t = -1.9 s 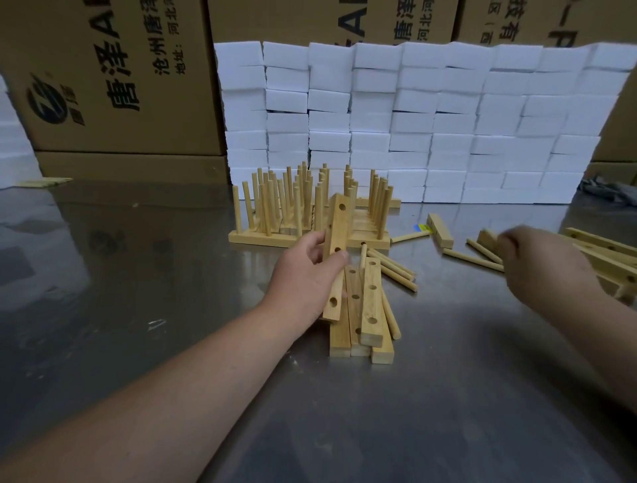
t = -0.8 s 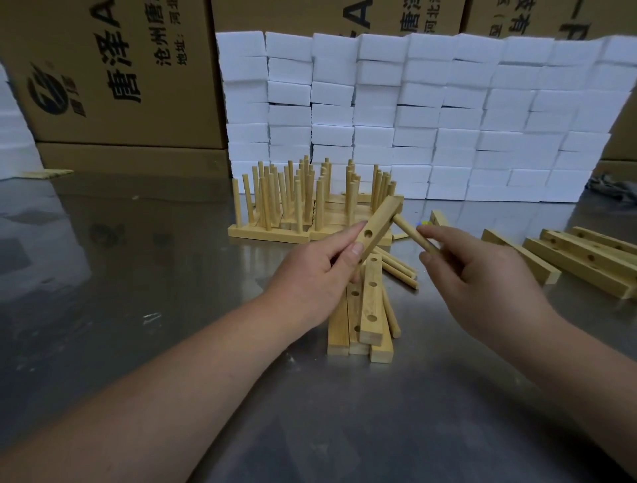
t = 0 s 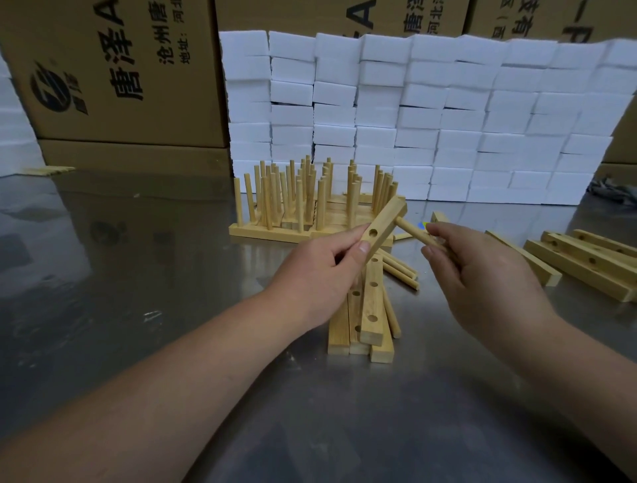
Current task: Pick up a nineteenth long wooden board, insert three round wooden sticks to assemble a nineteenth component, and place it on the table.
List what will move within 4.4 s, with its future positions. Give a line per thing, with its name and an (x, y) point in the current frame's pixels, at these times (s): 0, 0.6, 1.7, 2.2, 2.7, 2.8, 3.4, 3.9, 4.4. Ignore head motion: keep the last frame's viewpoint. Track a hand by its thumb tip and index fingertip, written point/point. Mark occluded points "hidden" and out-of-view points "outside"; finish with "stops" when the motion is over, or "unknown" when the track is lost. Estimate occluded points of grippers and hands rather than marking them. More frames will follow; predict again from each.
long wooden board with holes: (369, 241) (374, 249) (336, 254) (328, 249) (336, 248) (333, 247) (337, 245) (348, 234) (352, 230)
round wooden stick: (423, 236) (424, 244) (389, 206) (376, 199) (388, 202) (385, 198) (393, 199) (412, 195) (400, 279)
round wooden stick: (398, 262) (398, 262) (392, 260) (417, 253) (379, 248) (375, 249) (380, 250) (391, 247) (390, 249)
left hand: (369, 239)/(392, 224) (370, 250)/(379, 226) (331, 239)/(356, 236) (326, 236)/(344, 238) (333, 232)/(337, 208) (324, 230)/(331, 208) (328, 232)/(333, 207) (340, 225)/(346, 196) (346, 226)/(351, 193)
right hand: (421, 243)/(415, 218) (428, 242)/(414, 258) (406, 282)/(395, 272) (438, 259)/(427, 262) (413, 250)/(390, 237) (407, 254)/(384, 240) (413, 249)/(387, 233) (409, 254)/(392, 241) (409, 252)/(390, 252)

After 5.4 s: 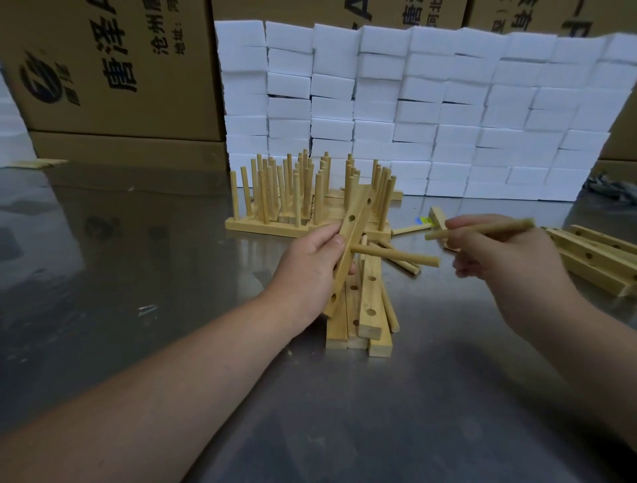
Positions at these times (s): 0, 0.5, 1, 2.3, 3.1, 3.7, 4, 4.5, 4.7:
long wooden board with holes: (347, 250) (365, 256) (364, 256) (372, 255) (321, 245) (323, 238) (323, 234) (336, 229) (337, 222)
round wooden stick: (480, 229) (435, 220) (430, 221) (430, 238) (356, 186) (354, 182) (358, 177) (387, 182) (391, 177)
round wooden stick: (395, 255) (413, 281) (410, 276) (417, 295) (360, 217) (361, 210) (362, 204) (382, 219) (383, 217)
round wooden stick: (390, 308) (390, 308) (390, 308) (390, 308) (390, 308) (413, 280) (385, 250) (370, 268) (368, 267)
left hand: (340, 231)/(364, 219) (361, 242)/(389, 224) (360, 240)/(384, 216) (382, 247)/(397, 222) (308, 232)/(340, 234) (315, 229)/(333, 227) (316, 225)/(339, 226) (324, 224)/(349, 219) (325, 221)/(349, 211)
right hand: (448, 229)/(439, 226) (452, 218)/(448, 218) (451, 219)/(433, 222) (436, 239)/(427, 266) (390, 297)/(382, 305) (428, 276)/(426, 279) (423, 247)/(409, 260) (398, 264)/(370, 258) (392, 267)/(371, 258)

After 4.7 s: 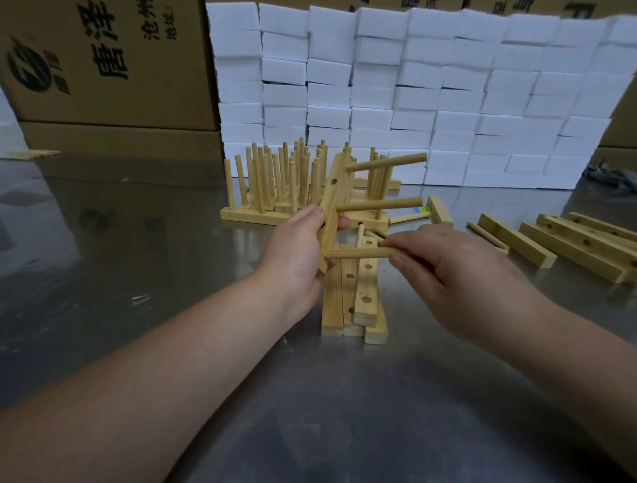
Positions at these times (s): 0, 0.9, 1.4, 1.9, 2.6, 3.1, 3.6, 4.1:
long wooden board with holes: (332, 209) (327, 193) (341, 192) (314, 190) (270, 241) (276, 236) (274, 229) (276, 228)
round wooden stick: (387, 162) (387, 149) (408, 155) (372, 150) (204, 214) (217, 206) (224, 213) (234, 195)
round wooden stick: (379, 204) (379, 199) (391, 208) (366, 199) (245, 225) (255, 217) (265, 217) (273, 198)
round wooden stick: (363, 253) (357, 259) (360, 260) (360, 251) (280, 239) (292, 230) (306, 225) (311, 204)
left hand: (320, 209)/(344, 198) (317, 197)/(326, 175) (323, 196)/(339, 170) (317, 196)/(316, 189) (255, 238)/(268, 231) (266, 234)/(272, 236) (282, 248)/(291, 237) (294, 240)/(293, 223)
right hand: (387, 253)/(366, 245) (372, 262)/(366, 279) (380, 249)/(374, 282) (392, 239)/(379, 237) (385, 258)/(375, 269) (378, 266)/(373, 279) (374, 271)/(372, 285) (376, 270)/(373, 285)

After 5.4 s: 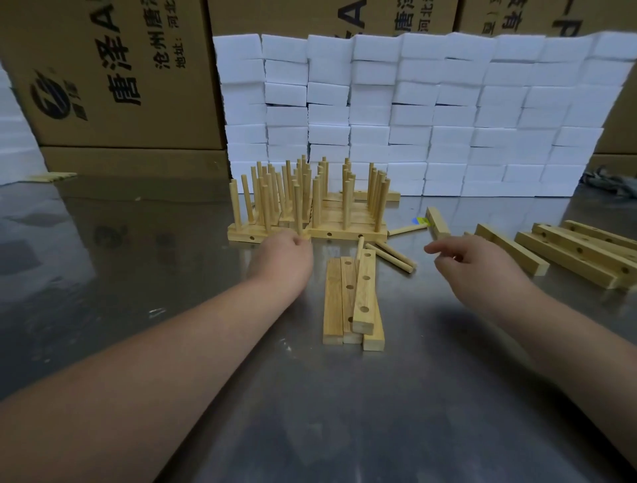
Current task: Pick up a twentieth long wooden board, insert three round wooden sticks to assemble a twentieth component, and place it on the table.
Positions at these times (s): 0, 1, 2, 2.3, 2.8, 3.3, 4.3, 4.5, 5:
long wooden board with holes: (333, 300) (332, 301) (322, 263) (329, 269) (325, 277) (326, 278) (314, 272) stops
round wooden stick: hidden (450, 257) (389, 242) (390, 237) (393, 239) (396, 240) (370, 214) (370, 217) (363, 215)
left hand: (295, 237)/(306, 246) (342, 277)/(321, 283) (336, 222)/(349, 238) (347, 242)/(355, 226) (346, 245)/(357, 223) (356, 245)/(366, 224) (327, 234)/(334, 222) (327, 235)/(334, 225) (318, 238)/(339, 244)
right hand: (435, 252)/(415, 242) (455, 261)/(452, 256) (412, 243)/(401, 246) (417, 239)/(396, 233) (416, 244)/(396, 238) (412, 245)/(402, 247) (393, 275)/(389, 248) (395, 268)/(393, 263) (431, 235)/(434, 257)

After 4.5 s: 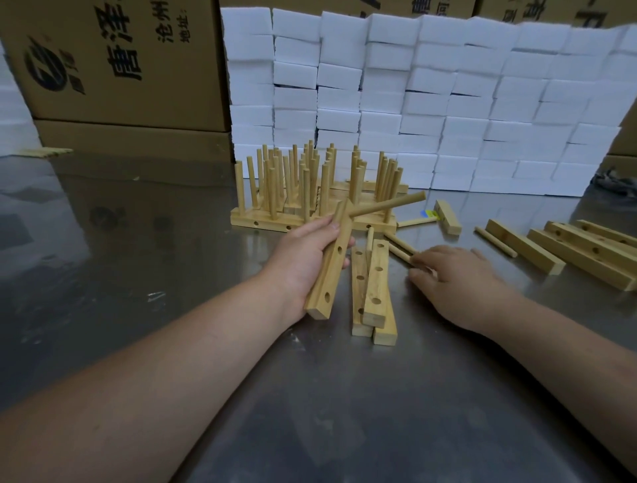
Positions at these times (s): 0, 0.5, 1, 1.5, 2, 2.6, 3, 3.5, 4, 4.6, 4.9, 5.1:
long wooden board with holes: (331, 259) (328, 258) (335, 249) (344, 248) (342, 245) (345, 246) (324, 246) (325, 247) (315, 230) (321, 234) (323, 232) (333, 230)
round wooden stick: (387, 204) (379, 202) (396, 206) (411, 209) (409, 206) (412, 205) (367, 189) (371, 195) (347, 186) (360, 192) (364, 183) (381, 180)
round wooden stick: (403, 246) (415, 241) (379, 254) (391, 247) (388, 248) (401, 246) (371, 223) (374, 229) (354, 207) (364, 218) (369, 215) (383, 215)
round wooden stick: (399, 253) (399, 253) (399, 253) (399, 253) (399, 253) (399, 253) (399, 253) (401, 255) (424, 288) (401, 390) (384, 287) (382, 261)
left hand: (340, 222)/(347, 212) (329, 225)/(351, 232) (341, 225)/(360, 229) (349, 224)/(364, 220) (351, 221)/(363, 215) (353, 226)/(361, 216) (322, 224)/(342, 227) (321, 229)/(336, 227) (315, 221)/(326, 219) (321, 226)/(333, 226) (322, 221)/(334, 221) (330, 218)/(343, 213)
right hand: (407, 260)/(404, 255) (449, 227)/(451, 250) (405, 246)/(391, 250) (414, 238)/(403, 255) (400, 248)/(388, 248) (415, 226)/(400, 249) (407, 264)/(402, 242) (410, 266)/(403, 253) (437, 233)/(416, 223) (395, 370)/(382, 370) (398, 312)/(392, 309) (404, 264)/(387, 263)

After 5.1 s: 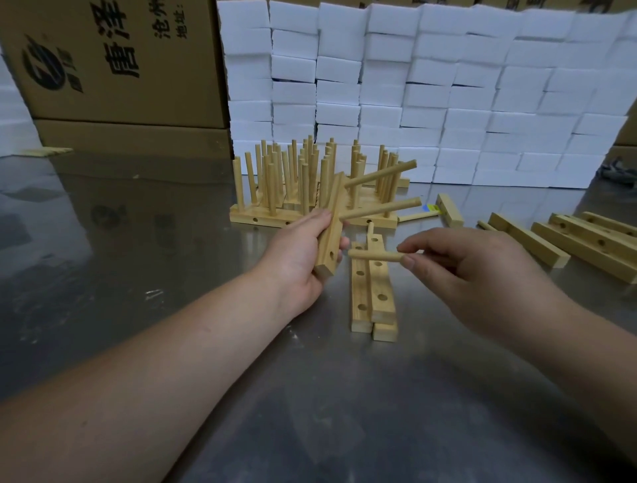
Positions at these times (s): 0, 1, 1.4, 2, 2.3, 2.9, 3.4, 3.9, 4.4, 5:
long wooden board with holes: (331, 225) (348, 223) (351, 214) (316, 218) (262, 227) (271, 244) (273, 246) (277, 230) stops
round wooden stick: (380, 173) (405, 169) (412, 156) (354, 155) (266, 158) (257, 188) (238, 195) (239, 195) (242, 190) (242, 190)
round wooden stick: (380, 208) (400, 214) (405, 208) (361, 198) (275, 183) (284, 204) (262, 202) (277, 197) stops
round wooden stick: (381, 256) (386, 264) (387, 263) (363, 245) (280, 212) (311, 220) (294, 221) (314, 200) stops
round wooden stick: (487, 226) (487, 226) (487, 226) (487, 226) (487, 226) (487, 226) (487, 226) (487, 226) (495, 233) (500, 236)
left hand: (328, 213)/(342, 208) (342, 210)/(359, 202) (345, 203)/(357, 188) (310, 202)/(325, 211) (264, 213)/(271, 214) (276, 227)/(267, 238) (274, 231)/(264, 248) (299, 242)/(289, 233) (314, 242)/(296, 232) (383, 273)/(387, 243)
right hand: (403, 259)/(386, 258) (386, 271)/(375, 268) (381, 270)/(369, 271) (410, 241)/(388, 218) (412, 244)/(388, 236) (398, 259)/(380, 260) (395, 261)/(380, 259) (395, 264)/(381, 264) (452, 229)/(443, 227) (528, 257)/(534, 253)

